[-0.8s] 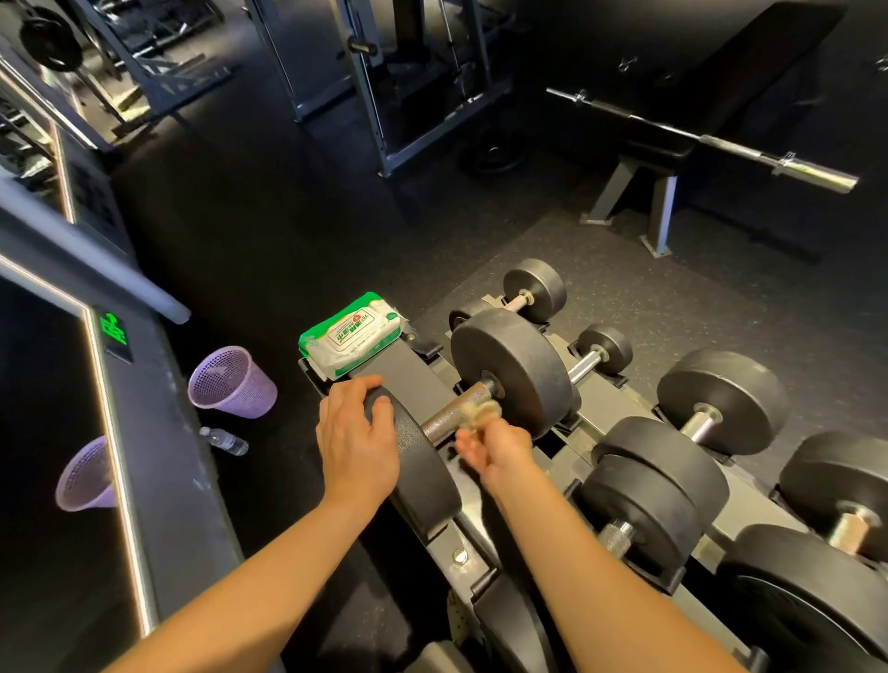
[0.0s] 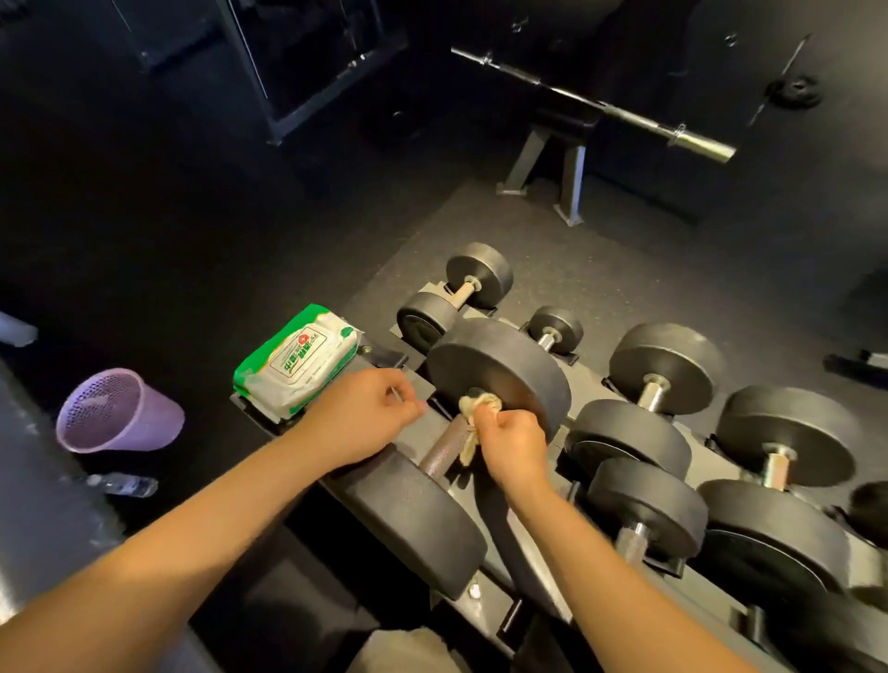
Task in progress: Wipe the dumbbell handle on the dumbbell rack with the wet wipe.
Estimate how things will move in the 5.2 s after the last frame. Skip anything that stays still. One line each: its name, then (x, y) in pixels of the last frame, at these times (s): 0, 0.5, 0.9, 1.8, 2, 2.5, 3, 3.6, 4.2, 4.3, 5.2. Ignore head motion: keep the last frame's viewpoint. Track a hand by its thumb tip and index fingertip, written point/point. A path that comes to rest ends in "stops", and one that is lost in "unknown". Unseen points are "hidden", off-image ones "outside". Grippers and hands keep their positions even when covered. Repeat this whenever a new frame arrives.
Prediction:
crumpled wet wipe: (475, 413) (455, 436) (481, 418) (473, 397) (488, 421) (472, 402) (483, 413) (484, 418) (468, 398) (466, 407) (485, 423)
left hand: (425, 402)/(413, 410) (439, 406)/(444, 409) (467, 414)/(463, 420) (466, 393)/(478, 411) (491, 399)/(487, 415) (472, 400)/(481, 421) (498, 405)/(482, 425) (490, 405)/(483, 425) (473, 405)/(488, 439) (468, 406)/(479, 439) (486, 421)/(472, 414)
right hand: (480, 398)/(482, 442) (467, 438)/(467, 453) (481, 415)/(479, 427) (480, 473)/(487, 404) (486, 476)/(486, 434) (487, 403)/(473, 429) (496, 415)/(485, 440) (489, 320)/(501, 323) stops

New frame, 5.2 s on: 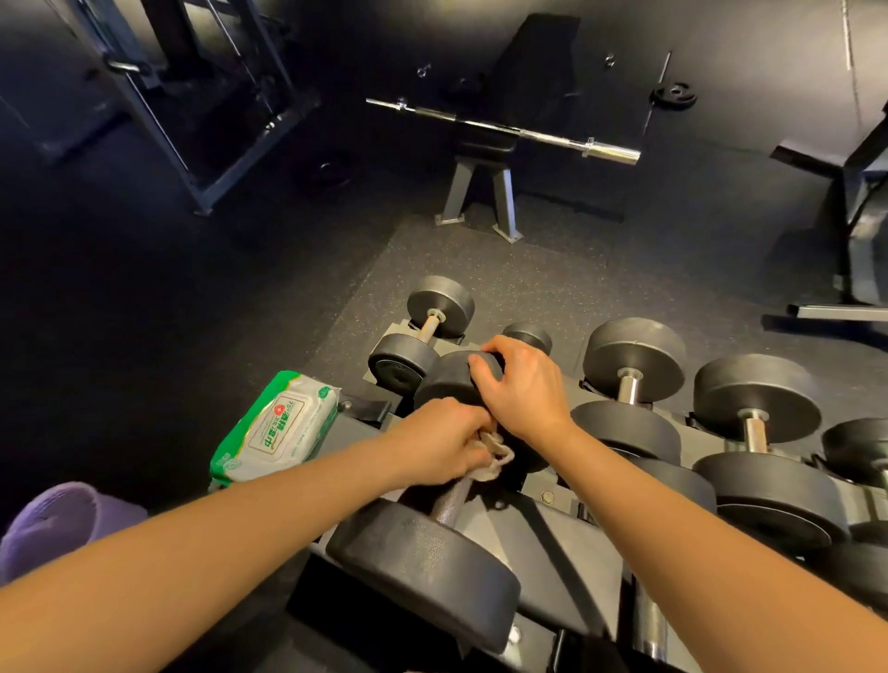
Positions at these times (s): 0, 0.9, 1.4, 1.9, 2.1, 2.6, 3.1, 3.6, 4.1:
crumpled wet wipe: (488, 457) (479, 487) (474, 505) (470, 469) (419, 471) (30, 656) outside outside outside
left hand: (488, 454)/(473, 451) (436, 483)/(425, 496) (475, 505)/(454, 500) (444, 447)/(437, 460) (402, 483)/(402, 497) (28, 668)/(29, 667) outside outside outside
right hand: (476, 353)/(481, 358) (481, 352)/(484, 360) (483, 351)/(486, 362) (501, 396)/(490, 374) (420, 419)/(413, 443) (29, 657)/(35, 666) outside outside outside

